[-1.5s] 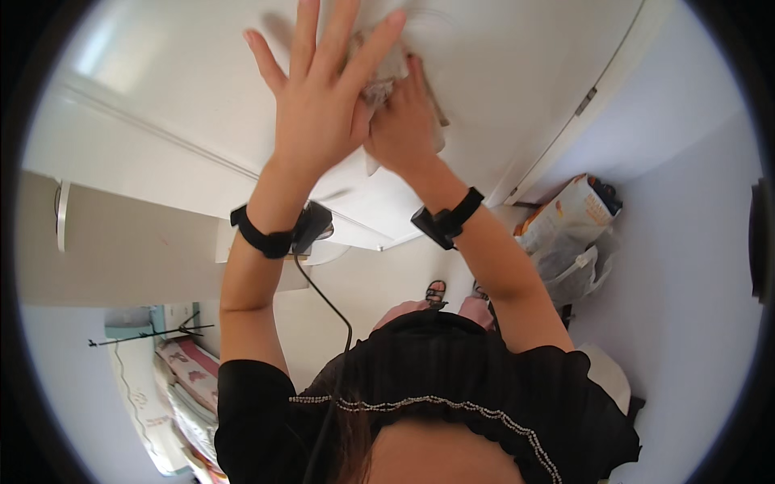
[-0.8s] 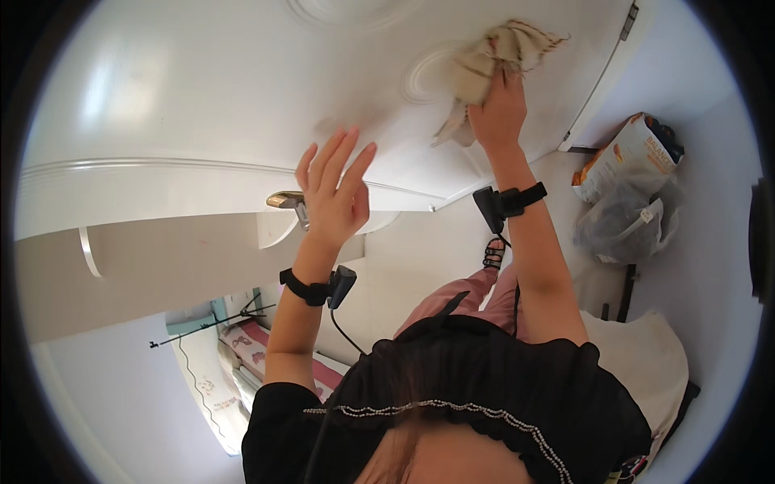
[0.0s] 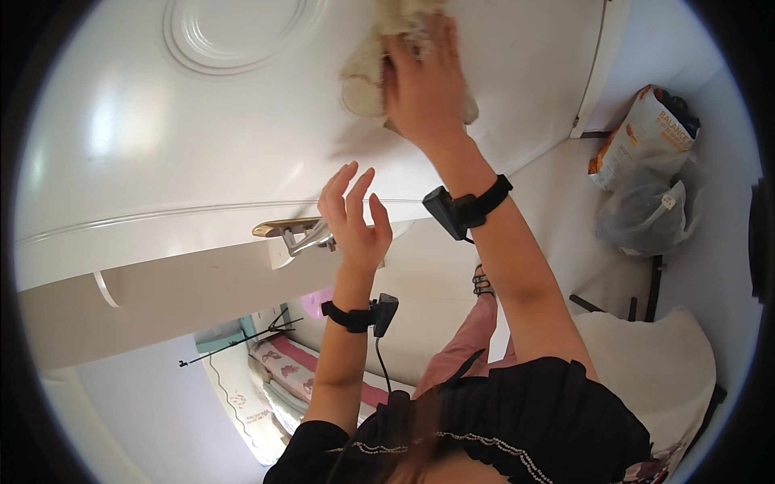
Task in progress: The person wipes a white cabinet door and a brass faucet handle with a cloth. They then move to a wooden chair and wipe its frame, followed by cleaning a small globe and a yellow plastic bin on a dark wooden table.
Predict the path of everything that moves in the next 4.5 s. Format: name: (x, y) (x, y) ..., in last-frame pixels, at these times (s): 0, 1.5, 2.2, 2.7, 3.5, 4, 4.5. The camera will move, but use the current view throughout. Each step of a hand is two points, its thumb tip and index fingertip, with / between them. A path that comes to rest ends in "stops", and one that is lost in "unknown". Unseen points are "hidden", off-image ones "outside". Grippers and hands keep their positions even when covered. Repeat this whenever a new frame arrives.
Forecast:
beige cleaning cloth: (394, 67) (401, 155) (459, 143) (469, 117) (477, 120) (437, 164) (491, 144)
left hand: (372, 196)/(370, 172) (342, 208)/(341, 209) (356, 203)/(355, 201) (390, 215)/(402, 208) (387, 206)/(392, 192) (409, 200)/(415, 185) (427, 202)/(434, 187)
right hand: (386, 63)/(385, 32) (374, 176)/(390, 137) (441, 128)/(456, 115) (449, 104)/(472, 91) (437, 114)/(476, 94) (408, 180)/(435, 149) (459, 154)/(488, 127)

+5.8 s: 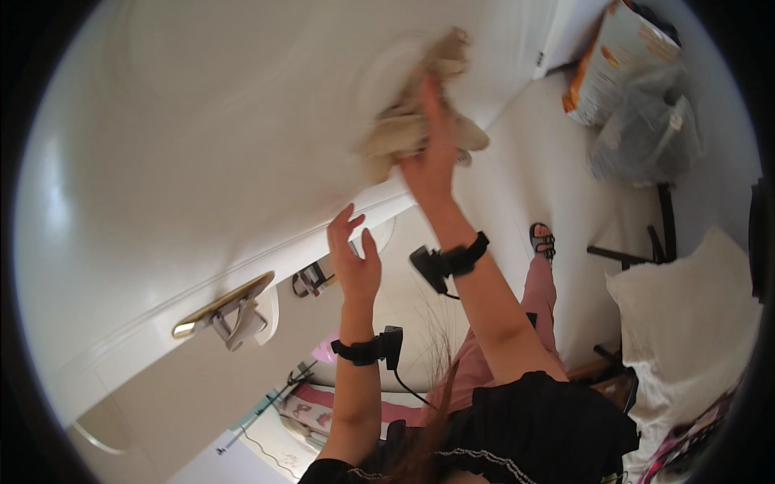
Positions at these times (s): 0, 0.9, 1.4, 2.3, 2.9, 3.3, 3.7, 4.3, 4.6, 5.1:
beige cleaning cloth: (418, 115) (54, 281) (212, 282) (369, 428) (445, 448) (435, 462) (434, 450) (441, 426) (424, 446) (410, 438)
white door with brass handle: (200, 121) (200, 121) (187, 105) (266, 354) (320, 456) (319, 468) (303, 449) (297, 448) (306, 469) (297, 469)
left hand: (365, 233)/(353, 210) (245, 316)/(232, 311) (237, 320)/(224, 311) (233, 440)/(202, 406) outside outside outside/(318, 482) outside outside outside
right hand: (398, 134)/(412, 84) (97, 295)/(34, 292) (258, 312)/(223, 315) (391, 434)/(351, 437) (435, 445)/(421, 464) (432, 456)/(419, 482) (423, 448)/(412, 472) (427, 426)/(414, 441) (408, 445)/(390, 469) (404, 437)/(375, 457)

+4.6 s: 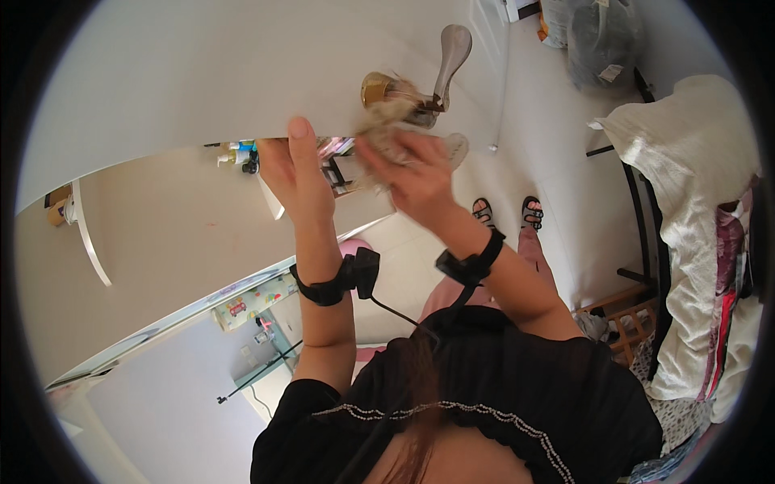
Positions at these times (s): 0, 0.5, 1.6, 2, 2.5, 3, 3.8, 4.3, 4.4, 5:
beige cleaning cloth: (402, 127) (392, 138) (393, 112) (413, 130) (419, 131) (439, 124) (389, 81) (421, 107) (410, 80) (482, 134)
white door with brass handle: (297, 58) (285, 72) (300, 68) (284, 61) (289, 53) (288, 47) (312, 40) (295, 51) (298, 52) (330, 46)
left hand: (295, 112)/(301, 117) (283, 115)/(295, 127) (285, 127)/(287, 111) (272, 125)/(276, 112) (272, 127)/(275, 117) (366, 104)/(309, 105) (363, 107)/(341, 107) (369, 112)/(348, 112) (370, 118)/(351, 115) (429, 129)/(397, 118)
right hand: (393, 169)/(366, 140) (390, 170)/(355, 149) (370, 145)/(355, 129) (387, 155)/(378, 138) (382, 154)/(371, 136) (426, 131)/(424, 118) (399, 110)/(384, 92) (421, 107)/(415, 91) (415, 93)/(404, 74) (495, 118)/(487, 105)

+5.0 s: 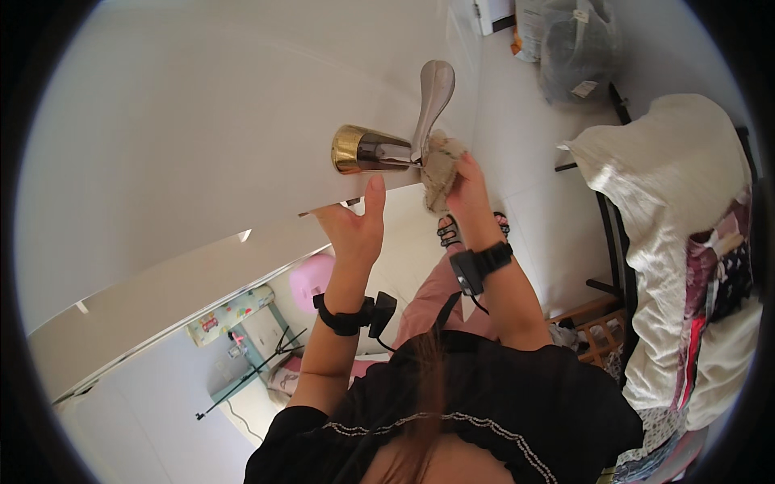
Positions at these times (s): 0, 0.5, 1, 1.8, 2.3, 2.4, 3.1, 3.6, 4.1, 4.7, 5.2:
beige cleaning cloth: (440, 167) (492, 84) (590, 85) (577, 222) (607, 200) (608, 204) (606, 359) (615, 295) (567, 320) (546, 397) (551, 384)
white door with brass handle: (266, 103) (302, 51) (509, 27) (603, 86) (648, 116) stops
left hand: (379, 175)/(347, 163) (448, 185)/(413, 156) (543, 184)/(498, 126) (571, 199)/(584, 155) (590, 243)/(611, 237) (594, 237)/(610, 232) (608, 281)/(617, 282) (602, 279)/(622, 278) (561, 324)/(590, 311) (538, 402)/(563, 394) (544, 386)/(564, 383)
right hand: (454, 150)/(446, 136) (488, 107)/(483, 91) (609, 70)/(602, 67) (565, 228)/(580, 216) (594, 214)/(604, 198) (593, 226)/(602, 207) (607, 360)/(614, 357) (610, 296)/(622, 292) (580, 329)/(580, 317) (542, 407)/(547, 395) (537, 390)/(541, 384)

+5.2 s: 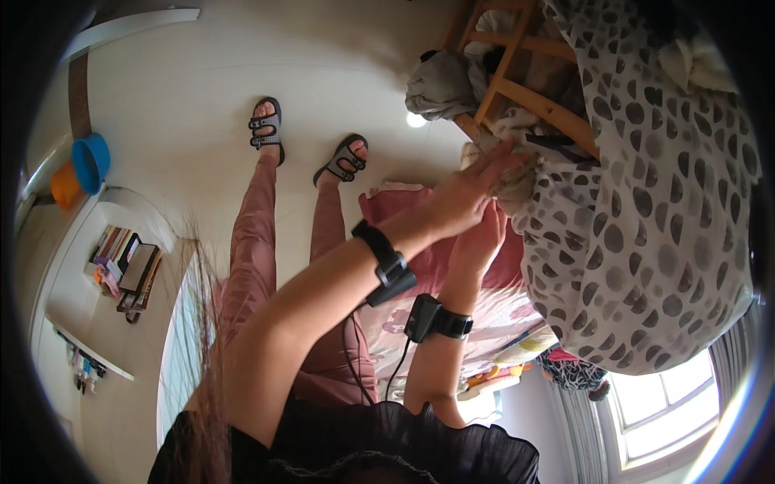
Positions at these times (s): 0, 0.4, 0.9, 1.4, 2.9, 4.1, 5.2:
beige cleaning cloth: (503, 175) (494, 177) (479, 109) (507, 100) (502, 54) (501, 187) (537, 172)
left hand: (490, 192)/(520, 153) (473, 214)/(501, 175) (472, 142)/(481, 112) (495, 134)/(500, 103) (383, 125)/(386, 105) (427, 203)/(435, 190) (494, 180)/(510, 154)
right hand: (492, 207)/(491, 188) (502, 226)/(515, 211) (503, 201)/(497, 183) (512, 180)/(512, 163) (490, 69)/(489, 59) (465, 177)/(490, 172) (503, 180)/(529, 179)

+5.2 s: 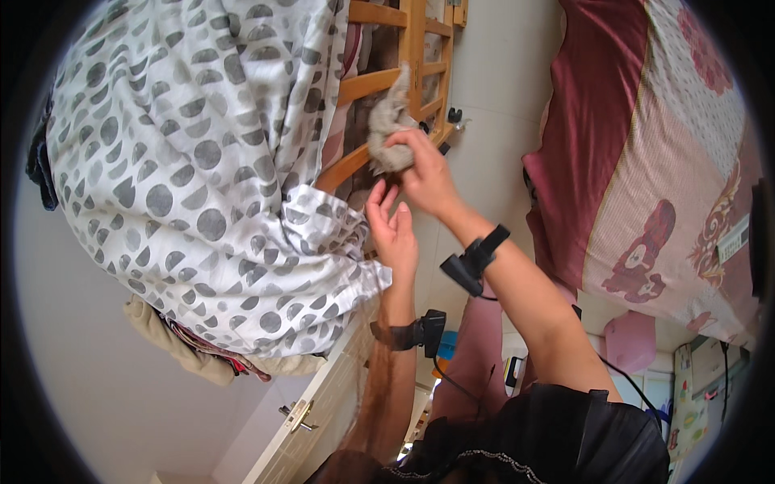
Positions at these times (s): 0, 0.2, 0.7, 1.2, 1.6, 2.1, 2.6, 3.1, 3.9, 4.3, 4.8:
beige cleaning cloth: (390, 127) (430, 101) (419, 42) (396, 17) (464, 28) outside outside outside outside outside outside
white sheet with gray dots: (200, 169) (200, 169) (200, 169) (200, 169) (200, 169) (200, 169) (200, 169) (200, 169) (200, 169) (200, 3) outside
left hand: (403, 201)/(380, 181) (414, 185)/(390, 161) (416, 139)/(394, 107) (417, 123)/(399, 95) (424, 120)/(392, 82) (441, 99)/(404, 59) (408, 44)/(399, 30) outside outside unknown
right hand: (416, 167)/(396, 144) (445, 124)/(447, 103) (437, 87)/(421, 62) (400, 49)/(392, 9) (458, 43)/(457, 15) (448, 27)/outside outside outside outside outside outside

